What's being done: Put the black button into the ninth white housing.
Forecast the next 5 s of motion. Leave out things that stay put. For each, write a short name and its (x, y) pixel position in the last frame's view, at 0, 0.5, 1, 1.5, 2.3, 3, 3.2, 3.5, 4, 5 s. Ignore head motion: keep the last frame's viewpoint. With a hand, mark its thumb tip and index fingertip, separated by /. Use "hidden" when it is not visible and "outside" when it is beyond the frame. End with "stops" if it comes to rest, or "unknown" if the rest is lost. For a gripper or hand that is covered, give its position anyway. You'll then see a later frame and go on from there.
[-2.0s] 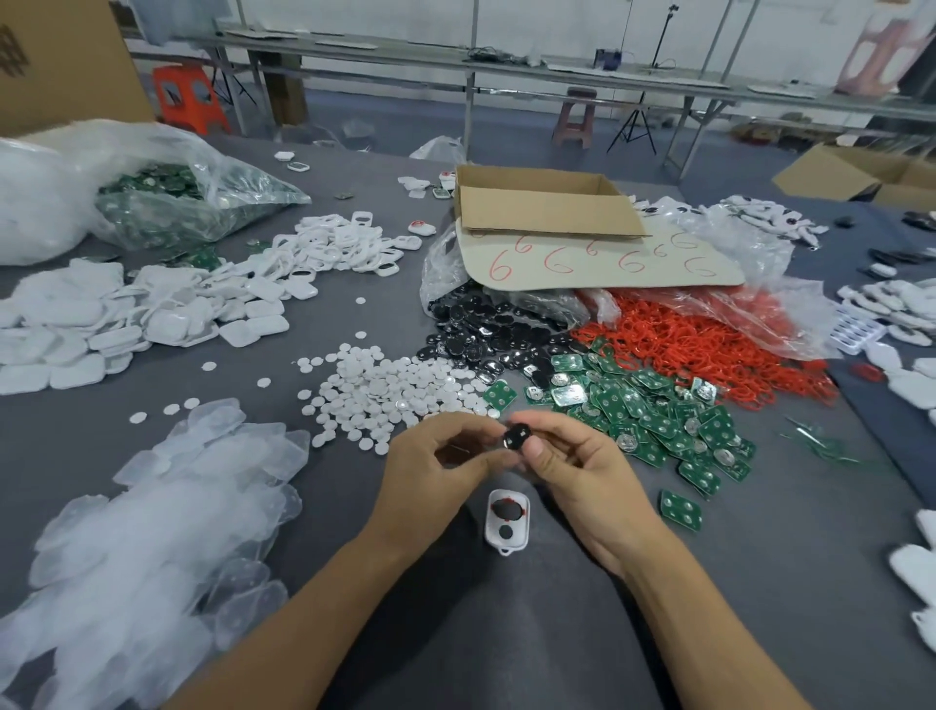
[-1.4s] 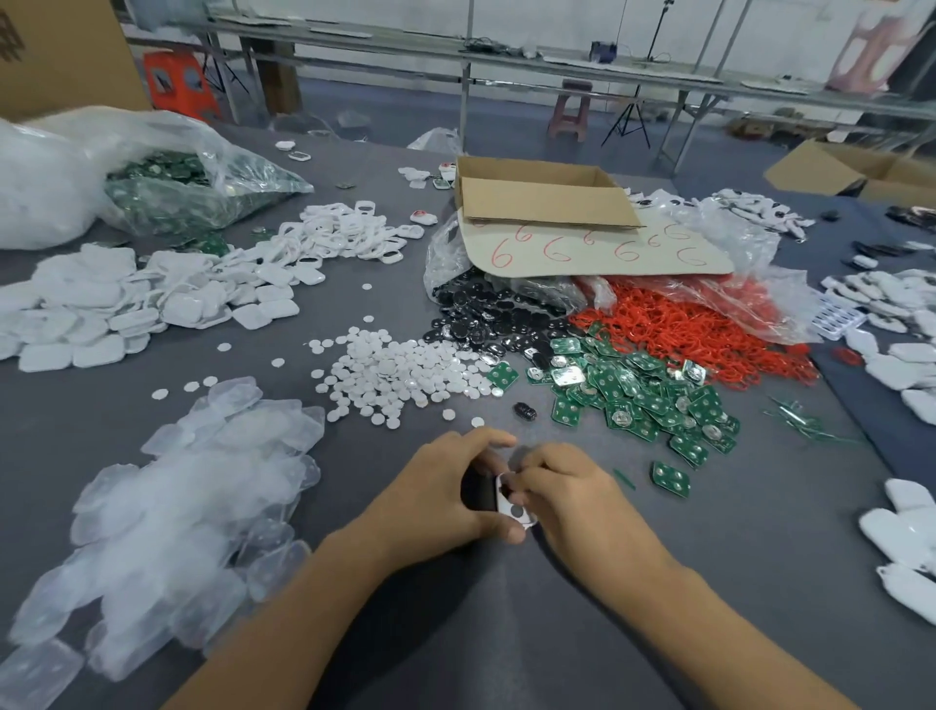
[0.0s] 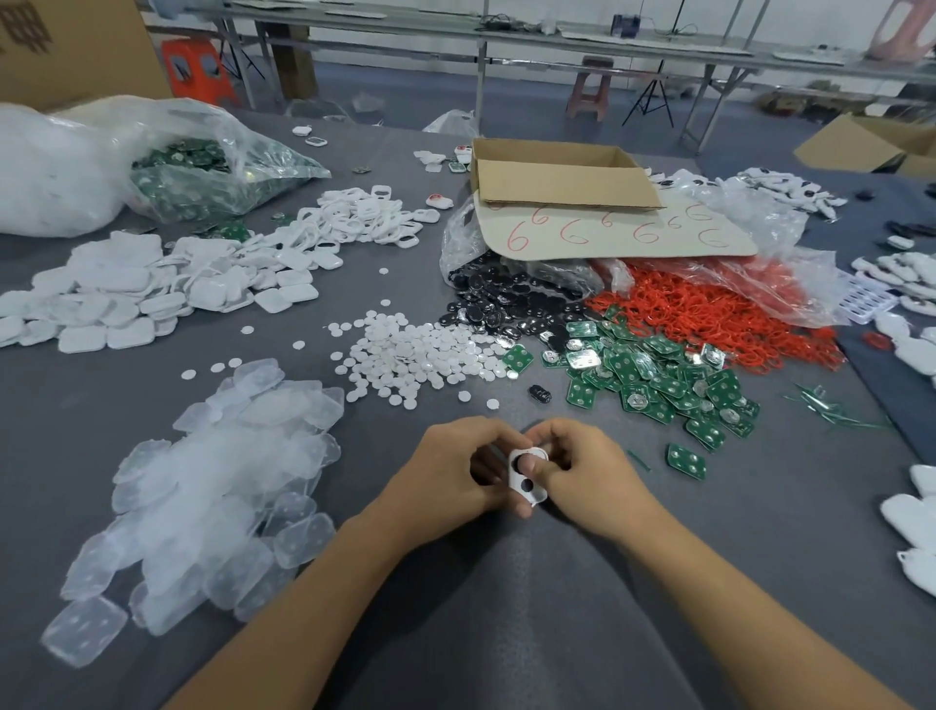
small white disc: (493, 404) (493, 404) hidden hidden hidden hidden hidden hidden (538, 489) (538, 486)
left hand: (538, 506)/(533, 448) (534, 501)/(523, 455) (535, 498)/(522, 454) (545, 505)/(523, 463) (546, 504)/(522, 461) (549, 510)/(535, 449) (549, 511)/(536, 452) (550, 509)/(533, 454) (547, 511)/(536, 448) (318, 403)/(318, 397)
right hand: (523, 456)/(522, 449) (515, 459)/(526, 459) (500, 408)/(490, 412) (609, 481)/(613, 485) (684, 528)/(683, 535) (536, 489)/(542, 483) (531, 485)/(541, 476) (537, 483)/(552, 463) (602, 450)/(593, 435) (334, 414)/(333, 406)

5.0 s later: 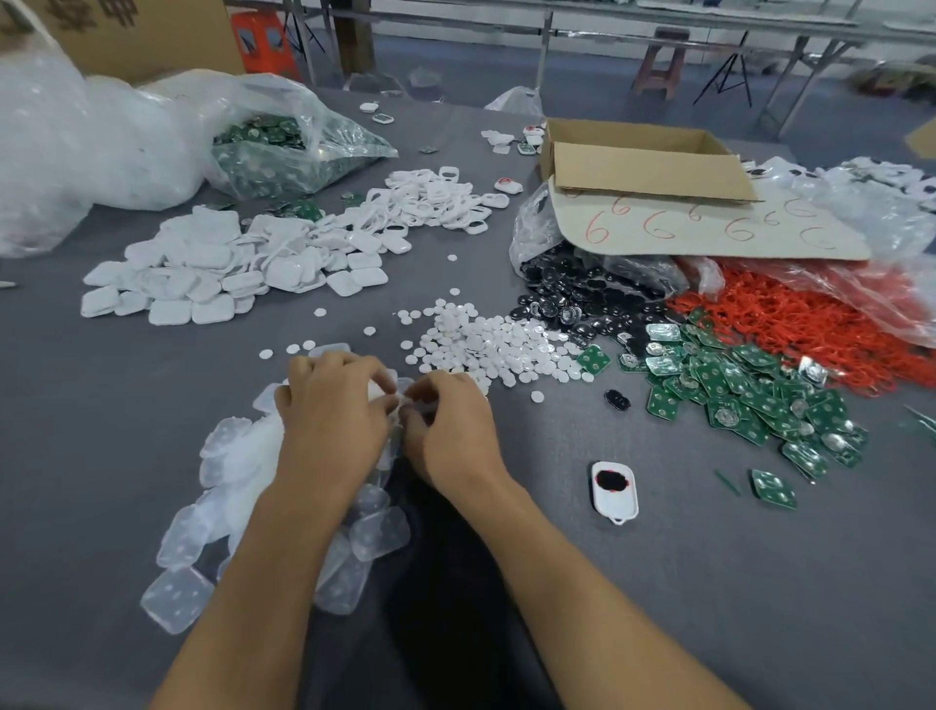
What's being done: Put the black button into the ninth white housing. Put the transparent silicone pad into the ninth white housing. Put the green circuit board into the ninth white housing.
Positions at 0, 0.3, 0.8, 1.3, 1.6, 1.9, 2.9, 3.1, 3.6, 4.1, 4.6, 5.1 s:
transparent silicone pad: hidden (497, 406) (678, 506) (661, 519) (646, 578) (643, 484) (613, 484) (612, 483) (607, 484) (614, 488) stops
green circuit board: (772, 489) (772, 489) (772, 489) (772, 489) (772, 489) (772, 489) (772, 489) (772, 489) (772, 489) (751, 500) (727, 511) (696, 527)
left hand: (392, 394)/(393, 388) (481, 412)/(464, 364) (688, 530)/(648, 465) (641, 515)/(621, 464) (644, 550)/(634, 480) (646, 533)/(607, 412) (639, 520)/(600, 422) (635, 518)/(601, 424) (624, 516)/(603, 429) (635, 526)/(609, 477) (638, 525)/(612, 479) (630, 519)/(611, 495)
right hand: (407, 407)/(407, 398) (509, 419)/(510, 389) (690, 493)/(689, 477) (670, 528)/(665, 493) (645, 550)/(647, 552) (657, 471)/(656, 475) (629, 475)/(629, 469) (622, 475)/(623, 476) (614, 488)/(615, 477) (680, 469)/(672, 450) (729, 531)/(716, 514) (708, 525)/(685, 503)

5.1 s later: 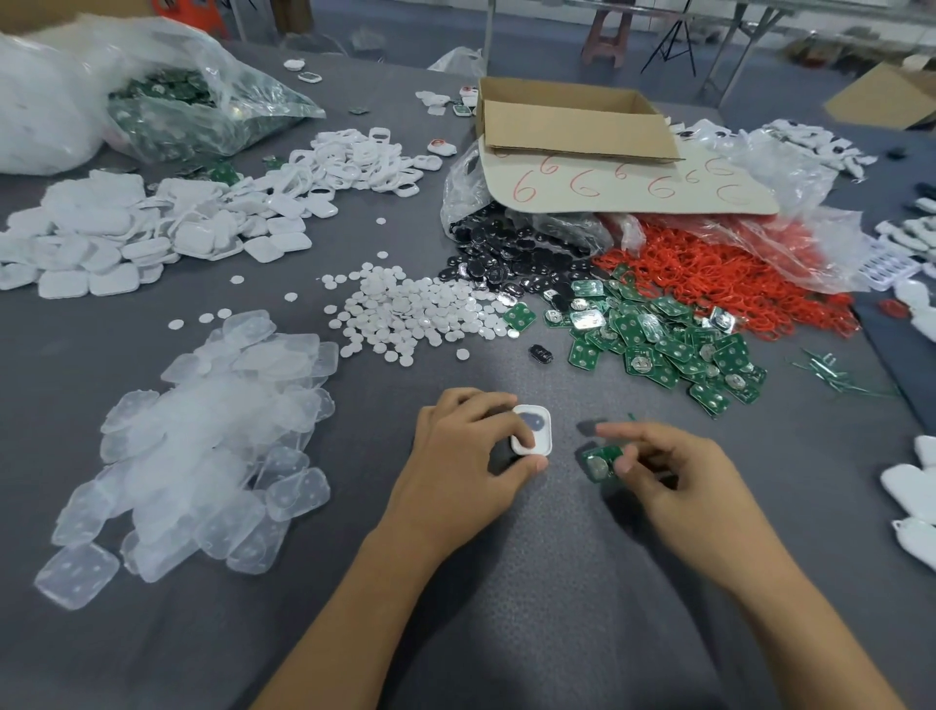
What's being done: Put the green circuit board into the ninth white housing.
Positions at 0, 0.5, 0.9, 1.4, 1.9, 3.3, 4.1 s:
green circuit board: (603, 463) (527, 427) (524, 428) (531, 429) (538, 423) (531, 430) hidden
left hand: (546, 461)/(528, 441) (540, 461)/(515, 415) (539, 459)/(515, 416) (534, 457)/(516, 422) (539, 462)/(520, 421) (545, 460)/(524, 429) (259, 263)/(261, 245)
right hand: (616, 461)/(593, 442) (537, 410)/(520, 407) (527, 434)/(527, 423) (530, 446)/(535, 433) (534, 443)/(545, 431) (544, 449)/(537, 446) (304, 269)/(299, 260)

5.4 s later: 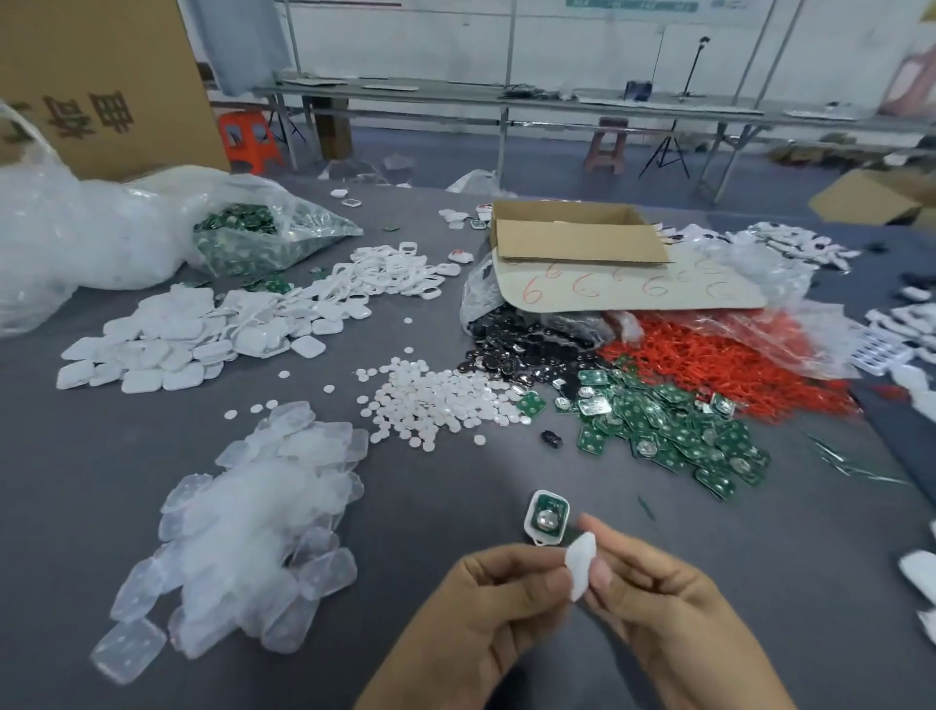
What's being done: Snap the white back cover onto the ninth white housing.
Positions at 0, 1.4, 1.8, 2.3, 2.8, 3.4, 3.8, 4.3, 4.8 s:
white housing with loop: (547, 518) (548, 508) (546, 509) (550, 508) (547, 509) (571, 554) (575, 556) (576, 559) (568, 560)
green circuit board: (548, 515) (548, 507) (546, 508) (550, 506) (547, 508) (572, 554) (576, 554) (571, 556) (565, 559)
white back cover: (581, 565) (640, 574) (642, 578) (642, 578) (645, 571) (601, 545) (600, 556) (605, 560) (595, 551)
left hand: (583, 607)/(580, 574) (551, 515)/(543, 509) (546, 514)/(538, 516) (547, 511)/(538, 508) (562, 526)/(527, 472) (578, 579)/(561, 497) (602, 608)/(575, 511) (577, 556)/(580, 547) (554, 554)/(558, 529)
right hand: (588, 594)/(565, 534) (635, 600)/(624, 554) (635, 599)/(625, 553) (633, 599)/(623, 553) (635, 596)/(637, 548) (604, 576)/(595, 524) (609, 589)/(600, 541) (605, 595)/(611, 533) (597, 578)/(592, 530)

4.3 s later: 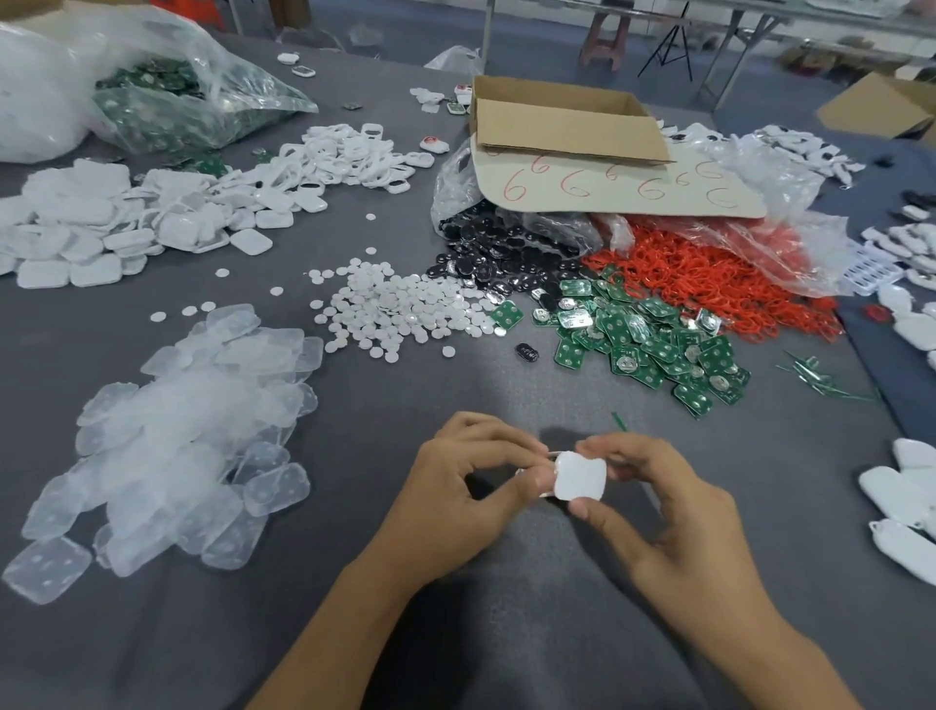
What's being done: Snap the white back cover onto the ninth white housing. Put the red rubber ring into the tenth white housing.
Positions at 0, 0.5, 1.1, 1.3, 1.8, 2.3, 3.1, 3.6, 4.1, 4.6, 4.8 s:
white housing with loop: (548, 477) (541, 478) (538, 477) (539, 477) (541, 473) (568, 480) (758, 528) hidden hidden hidden hidden
white back cover: (579, 477) (570, 468) (546, 475) (543, 476) (541, 470) (570, 476) (765, 523) hidden hidden hidden hidden
left hand: (549, 472)/(552, 463) (525, 471)/(530, 445) (541, 495)/(522, 404) (540, 496)/(527, 412) (537, 478)/(540, 437) (558, 486)/(565, 462) (729, 530)/(768, 519) unknown
right hand: (574, 510)/(588, 450) (568, 494)/(568, 447) (552, 505)/(536, 471) (549, 501)/(532, 476) (551, 511)/(541, 472) (580, 477)/(577, 452) (753, 544)/(773, 527) (918, 542)/outside (510, 349)/(502, 317) (393, 203)/(397, 193) (398, 199)/(394, 192)

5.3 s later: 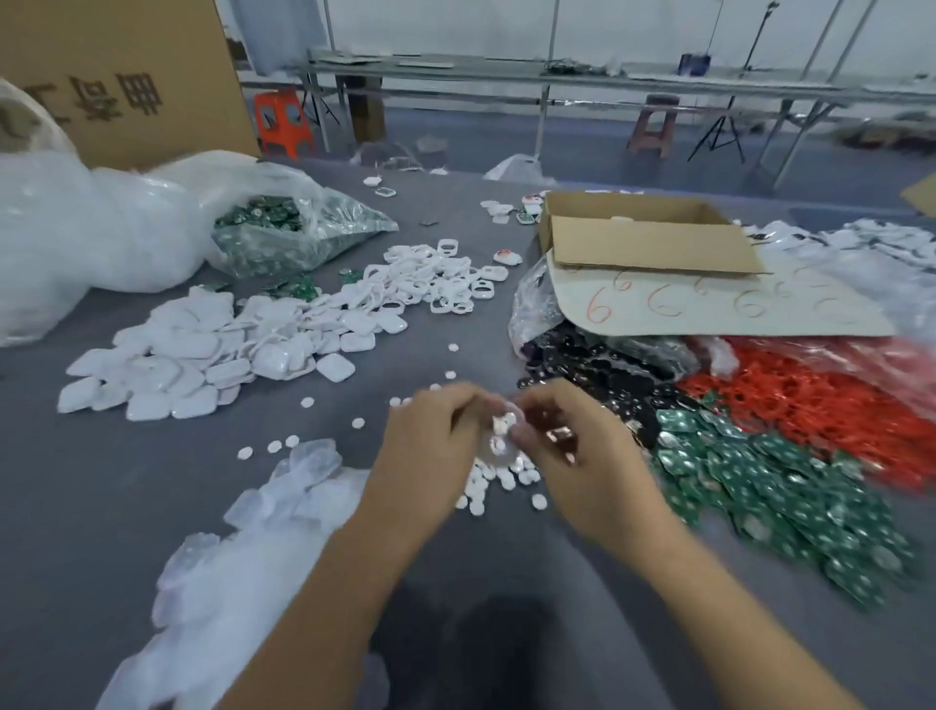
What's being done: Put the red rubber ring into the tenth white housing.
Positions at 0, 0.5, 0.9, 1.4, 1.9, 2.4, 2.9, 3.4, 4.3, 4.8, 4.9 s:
white housing with loop: (500, 433) outside outside hidden hidden hidden outside outside outside stops
red rubber ring: hidden hidden hidden hidden hidden (800, 498) (656, 678) outside outside outside outside
left hand: (486, 400)/(510, 410) outside (644, 699)/(670, 650) (811, 429)/(816, 417) (828, 402)/(840, 374) (784, 495)/(795, 500) (639, 686)/(650, 691) outside outside/(629, 702) outside outside
right hand: (516, 426)/(514, 414) outside/(634, 705) outside/(669, 680) (852, 446)/(848, 414) (863, 414)/(845, 401) (802, 511)/(821, 481) (644, 688)/(641, 640) outside/(665, 695) outside outside outside

